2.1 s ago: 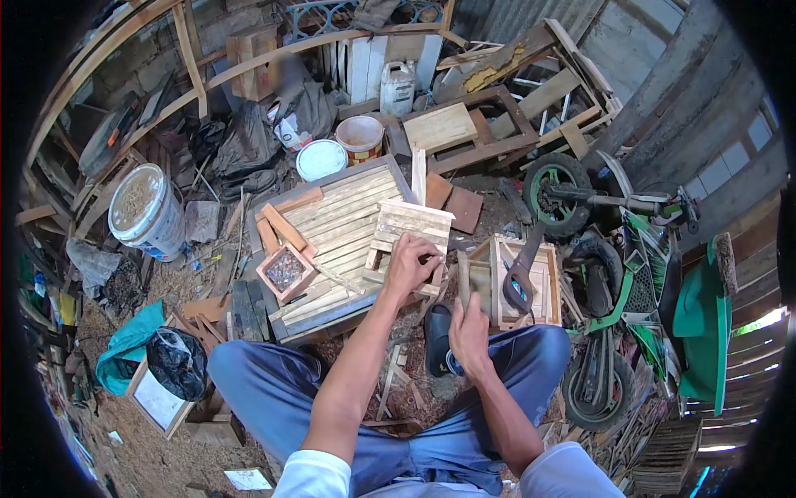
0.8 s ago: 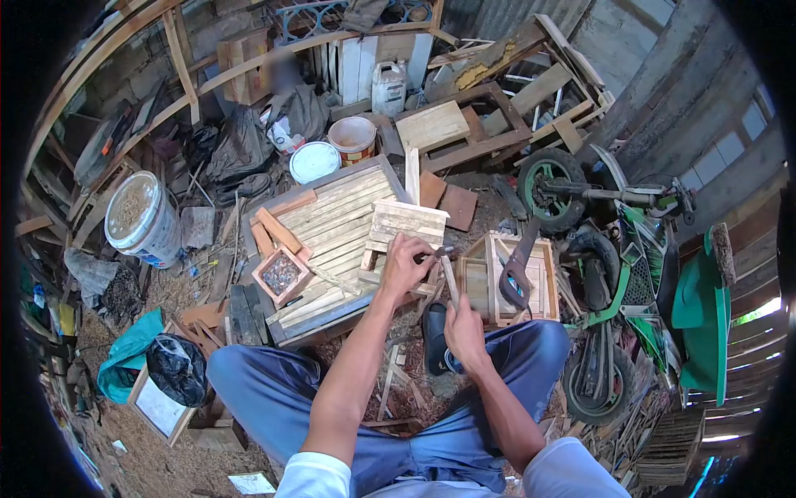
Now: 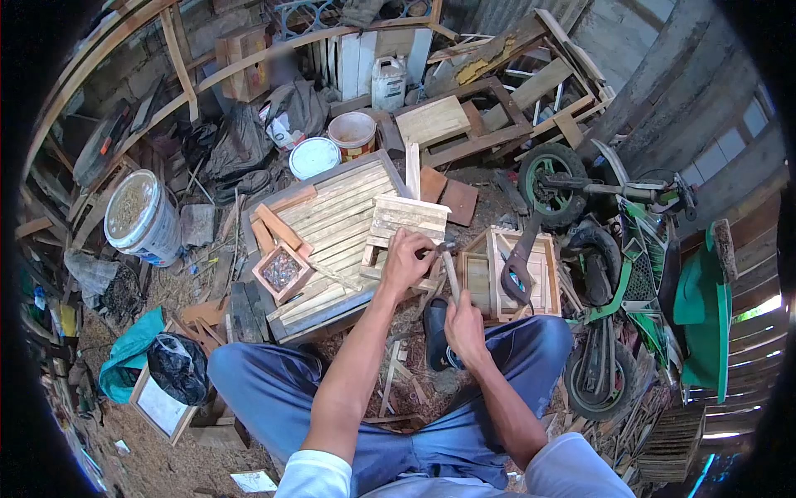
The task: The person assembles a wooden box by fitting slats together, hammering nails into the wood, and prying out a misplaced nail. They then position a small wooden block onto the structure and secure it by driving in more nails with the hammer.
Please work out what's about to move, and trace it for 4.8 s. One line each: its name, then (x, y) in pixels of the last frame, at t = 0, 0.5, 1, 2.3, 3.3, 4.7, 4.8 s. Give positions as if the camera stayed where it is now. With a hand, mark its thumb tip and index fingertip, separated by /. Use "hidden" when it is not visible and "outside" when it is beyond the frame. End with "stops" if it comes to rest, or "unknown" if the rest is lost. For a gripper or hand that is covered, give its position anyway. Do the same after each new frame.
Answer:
wooden-handled claw hammer: (453, 276) (453, 276) (466, 270) (467, 271) (454, 257) stops
left hand: (435, 253)/(432, 248) (435, 256)/(433, 249) (435, 255)/(435, 250) (429, 220)/(422, 197) (372, 239)/(361, 236) (375, 247)/(367, 235) (375, 248)/(367, 235)
right hand: (451, 302)/(460, 299) (452, 300)/(461, 299) (460, 290)/(468, 290) (463, 283)/(465, 286) (440, 263)/(446, 253) (440, 265)/(442, 260) (440, 265)/(443, 260)

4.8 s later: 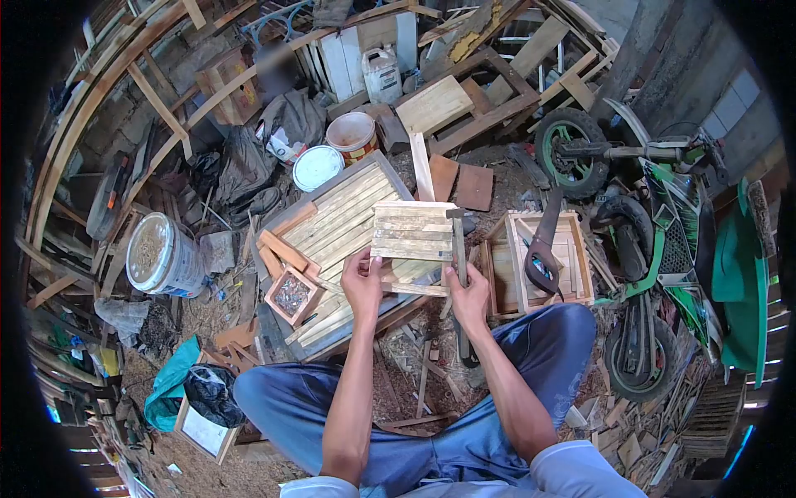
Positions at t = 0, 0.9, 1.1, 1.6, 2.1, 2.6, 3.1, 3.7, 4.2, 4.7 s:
wooden-handled claw hammer: (460, 256) (462, 254) (462, 255) (461, 256) (462, 254) (465, 256) (466, 283) (470, 283) (477, 280) (469, 281)
left hand: (378, 260)/(369, 248) (374, 206)/(366, 197) (349, 248)/(347, 243) (374, 263)/(367, 250) (408, 223)/(398, 203) (436, 217)/(430, 198) stops
right hand: (449, 269)/(453, 262) (449, 271)/(453, 260) (450, 269)/(454, 259) (450, 269)/(455, 258) (450, 269)/(455, 259) (454, 271)/(459, 263) (464, 309)/(473, 305) (468, 305)/(477, 305) stops

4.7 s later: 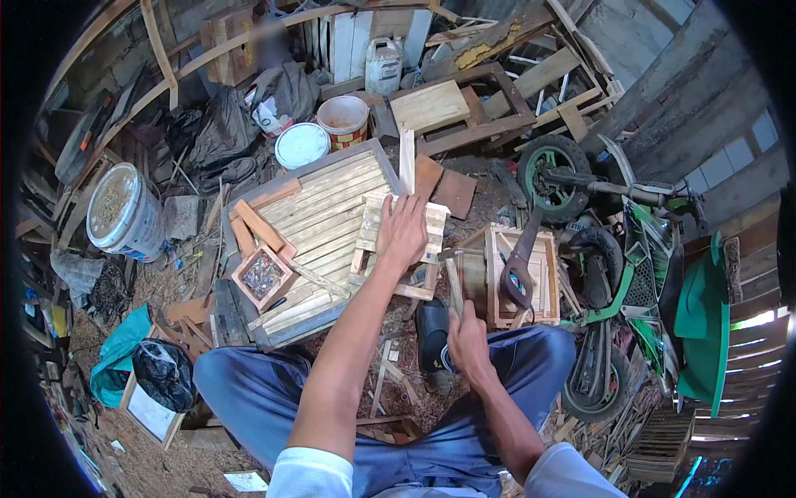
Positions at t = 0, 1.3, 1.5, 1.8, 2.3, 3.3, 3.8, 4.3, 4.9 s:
wooden-handled claw hammer: (455, 286) (466, 287) (453, 286) (456, 287) (453, 289) (465, 290) (475, 291) stops

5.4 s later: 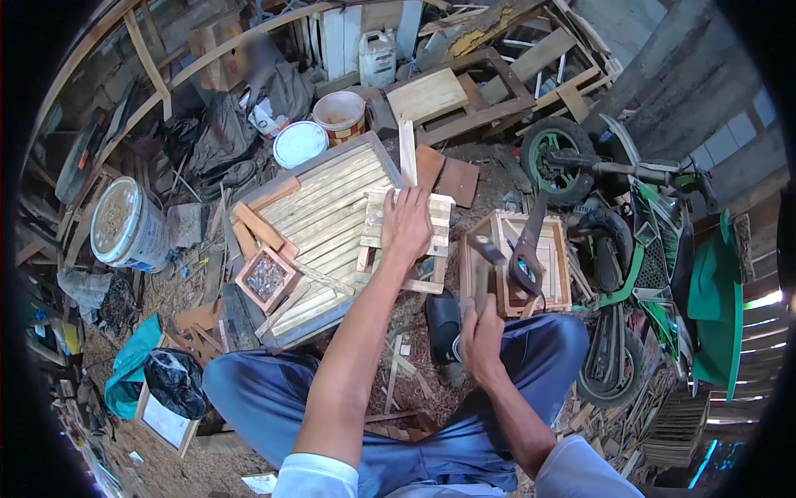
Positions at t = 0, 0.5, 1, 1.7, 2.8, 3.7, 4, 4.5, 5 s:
wooden-handled claw hammer: (483, 278) (471, 276) (462, 277) (479, 274) (466, 271) (471, 247) (460, 244) stops
left hand: (422, 209)/(424, 193) (426, 206)/(427, 191) (425, 208)/(428, 192) (425, 207)/(428, 192) (427, 205)/(429, 191) (406, 206)/(412, 187) (361, 249)/(354, 242) (368, 254)/(364, 242) (363, 249)/(361, 239)
right hand: (469, 303)/(476, 301) (467, 300)/(474, 301) (463, 303)/(470, 304) (467, 298)/(473, 299) (466, 300)/(472, 300) (452, 260)/(458, 250) (446, 264)/(451, 254) stops

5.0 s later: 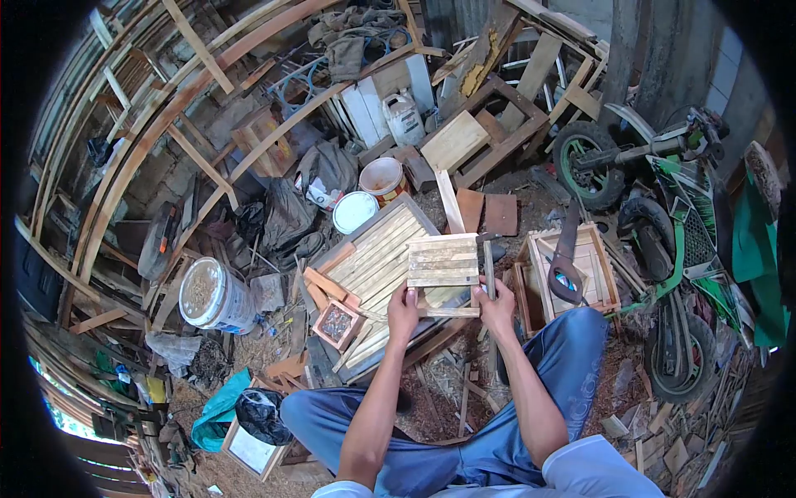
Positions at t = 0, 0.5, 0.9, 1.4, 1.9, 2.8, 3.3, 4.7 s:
wooden-handled claw hammer: (489, 270) (468, 273) (485, 275) (495, 268) (500, 271) (488, 305) (480, 305) (375, 329)
small slatted wooden box: (444, 273) (421, 289) (396, 277) (435, 277) (434, 275) (429, 276) (427, 276) (421, 284)
left hand: (410, 290)/(408, 283) (390, 306)/(383, 301) (401, 301)/(408, 302) (459, 305)/(464, 307) (462, 296)/(435, 270) (459, 297)/(436, 273) (458, 298)/(436, 273) (331, 326)/(331, 322)
right hand: (477, 289)/(481, 278) (464, 291)/(466, 278) (473, 286)/(475, 287) (475, 287)/(489, 281) (480, 288)/(491, 278) (487, 320)/(494, 322) (484, 324)/(493, 320) (381, 346)/(386, 333)

